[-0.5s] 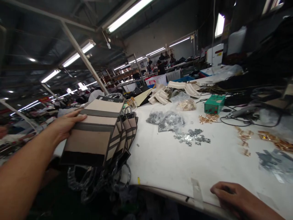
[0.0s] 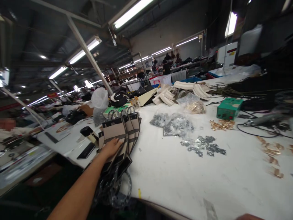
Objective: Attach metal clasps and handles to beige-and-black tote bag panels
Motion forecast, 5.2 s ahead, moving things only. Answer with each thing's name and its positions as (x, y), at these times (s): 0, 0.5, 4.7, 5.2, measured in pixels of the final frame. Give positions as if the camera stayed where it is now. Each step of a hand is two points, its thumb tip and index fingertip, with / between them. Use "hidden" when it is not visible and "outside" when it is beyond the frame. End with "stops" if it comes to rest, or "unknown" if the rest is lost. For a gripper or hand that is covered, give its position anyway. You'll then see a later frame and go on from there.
beige-and-black tote bag panel with handles: (114, 137) (110, 145) stops
left hand: (119, 141)/(118, 139) (167, 152)/(164, 145) (217, 190)/(214, 179) (279, 185)/outside

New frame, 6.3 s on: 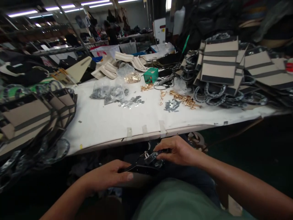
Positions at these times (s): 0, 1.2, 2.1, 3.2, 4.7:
beige-and-black tote bag panel with handles: (142, 170) (128, 148) (123, 148) (123, 149) (121, 150)
left hand: (133, 175)/(135, 180) (147, 124)/(146, 123) (144, 134)/(145, 126) stops
right hand: (158, 158)/(154, 153) (154, 133)/(151, 126) (151, 130)/(148, 123) (151, 131)/(147, 123) (149, 123)/(148, 124)

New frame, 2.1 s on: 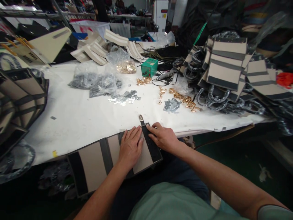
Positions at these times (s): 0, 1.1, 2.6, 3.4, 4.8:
small hand screwdriver: hidden hidden hidden (164, 124) (140, 91)
left hand: (142, 140)/(143, 129) (142, 139)/(144, 129) (142, 138)/(143, 129) (142, 132)/(143, 129) (141, 131)/(143, 131)
right hand: (150, 135)/(147, 126) (150, 136)/(145, 126) (149, 127)/(147, 129) (146, 112)/(145, 108) (138, 97)/(140, 95)

